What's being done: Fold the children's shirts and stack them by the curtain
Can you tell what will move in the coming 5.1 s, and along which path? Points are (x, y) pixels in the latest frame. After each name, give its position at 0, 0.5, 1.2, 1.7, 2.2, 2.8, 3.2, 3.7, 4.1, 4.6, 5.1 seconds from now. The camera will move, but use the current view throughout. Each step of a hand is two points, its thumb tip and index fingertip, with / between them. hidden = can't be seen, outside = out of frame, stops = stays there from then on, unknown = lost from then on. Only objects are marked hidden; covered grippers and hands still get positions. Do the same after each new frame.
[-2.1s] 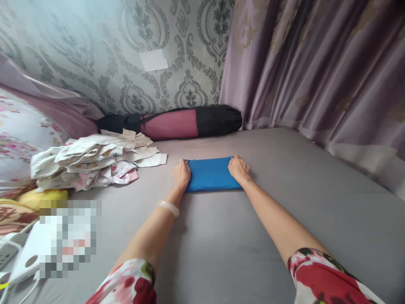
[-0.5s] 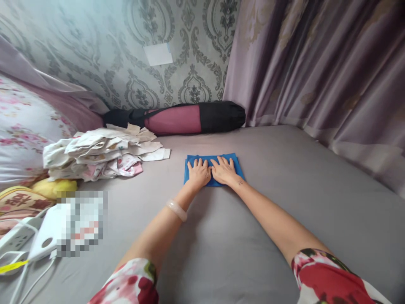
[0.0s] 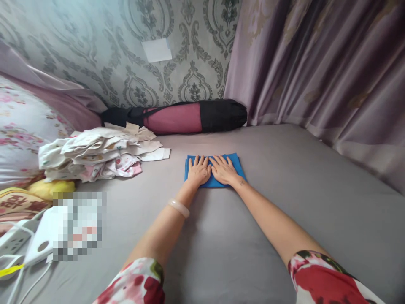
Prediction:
left hand: (210, 165)/(208, 157) (208, 164)/(201, 156) (206, 165)/(195, 157) (201, 167)/(193, 159) (198, 170)/(192, 163) (189, 169)/(189, 164) (180, 168)/(182, 163) (177, 170)/(180, 164) (179, 172)/(183, 167) stops
right hand: (213, 167)/(210, 158) (215, 164)/(218, 156) (225, 163)/(228, 155) (226, 165)/(229, 156) (226, 167)/(229, 158) (223, 163)/(227, 155) (207, 167)/(211, 158) (202, 167)/(207, 159) (193, 169)/(196, 160) (189, 165)/(191, 156) (187, 167)/(189, 158)

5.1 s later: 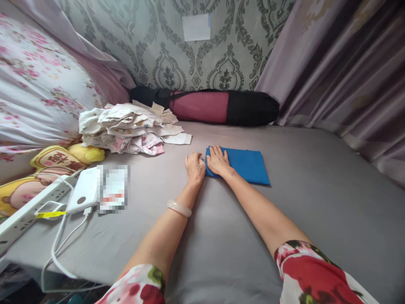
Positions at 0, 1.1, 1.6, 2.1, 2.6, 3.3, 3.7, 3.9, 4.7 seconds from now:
left hand: (197, 160)/(203, 155) (214, 162)/(216, 155) (224, 166)/(219, 155) (223, 167)/(219, 155) unknown
right hand: (208, 156)/(210, 148) (216, 155)/(215, 148) (228, 158)/(232, 150) (240, 156)/(246, 151) (242, 157)/(247, 151) (246, 164)/(254, 155) (248, 162)/(250, 157) (254, 152)/(251, 153) (254, 155)/(249, 151)

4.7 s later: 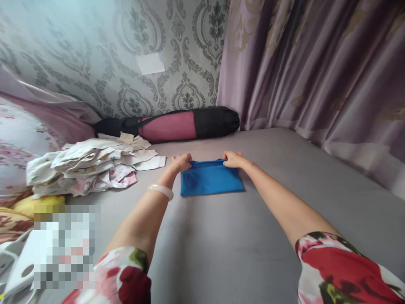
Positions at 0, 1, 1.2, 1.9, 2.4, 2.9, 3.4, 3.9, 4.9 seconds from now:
blue children's shirt: (211, 178) (209, 153) (209, 156) (211, 179) stops
right hand: (226, 163)/(222, 160) (233, 144)/(228, 142) (234, 149)/(230, 147) (241, 187)/(231, 185) (247, 198)/(227, 196) (216, 178)/(214, 167) (216, 181)/(213, 171) (212, 176)/(208, 166) (215, 173)/(215, 163)

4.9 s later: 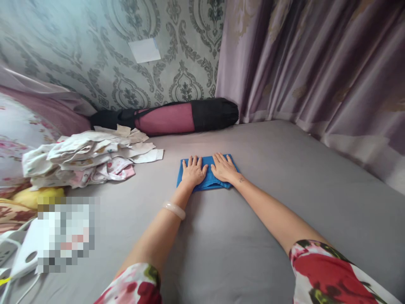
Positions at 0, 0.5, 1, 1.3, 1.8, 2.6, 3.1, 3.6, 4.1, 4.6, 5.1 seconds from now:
left hand: (207, 165)/(202, 158) (196, 169)/(189, 161) (191, 168)/(188, 161) (185, 166)/(184, 161) (176, 167)/(177, 161) (172, 167)/(173, 162) (169, 168)/(171, 162) (169, 168)/(170, 162) (166, 163)/(169, 163) (162, 163)/(168, 163) (187, 170)/(187, 161)
right hand: (212, 165)/(213, 155) (221, 164)/(221, 156) (221, 166)/(222, 156) (219, 168)/(222, 159) (219, 167)/(222, 159) (207, 166)/(212, 157) (206, 168)/(210, 159) (184, 171)/(190, 162) (181, 170)/(185, 160) (174, 174)/(178, 164) (192, 167)/(194, 158)

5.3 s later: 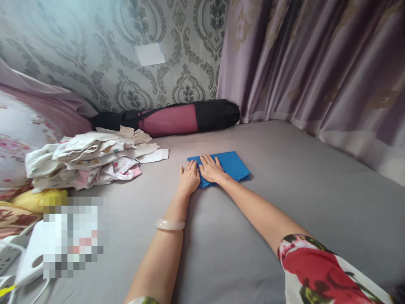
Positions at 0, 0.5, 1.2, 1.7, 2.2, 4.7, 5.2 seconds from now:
blue children's shirt: (218, 169) (218, 169) (218, 169) (218, 169) (218, 170) (341, 154) (336, 154)
left hand: (197, 170)/(198, 163) (202, 167)/(198, 160) (205, 170)/(201, 162) (205, 172)/(201, 164) (201, 169)/(199, 163) (294, 154)/(295, 159) (298, 156)/(298, 160)
right hand: (200, 166)/(201, 158) (209, 160)/(209, 154) (216, 160)/(216, 154) (227, 163)/(228, 155) (232, 158)/(230, 154) unknown

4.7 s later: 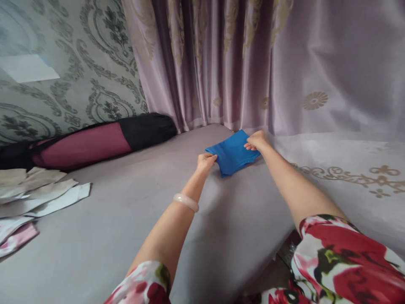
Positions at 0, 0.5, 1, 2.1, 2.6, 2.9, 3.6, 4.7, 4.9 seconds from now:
left hand: (216, 156)/(217, 159) (224, 155)/(225, 158) (217, 164)/(218, 162) (191, 174)/(193, 174) (190, 174)/(192, 174) (191, 174)/(193, 174) (173, 183)/(171, 181) outside outside

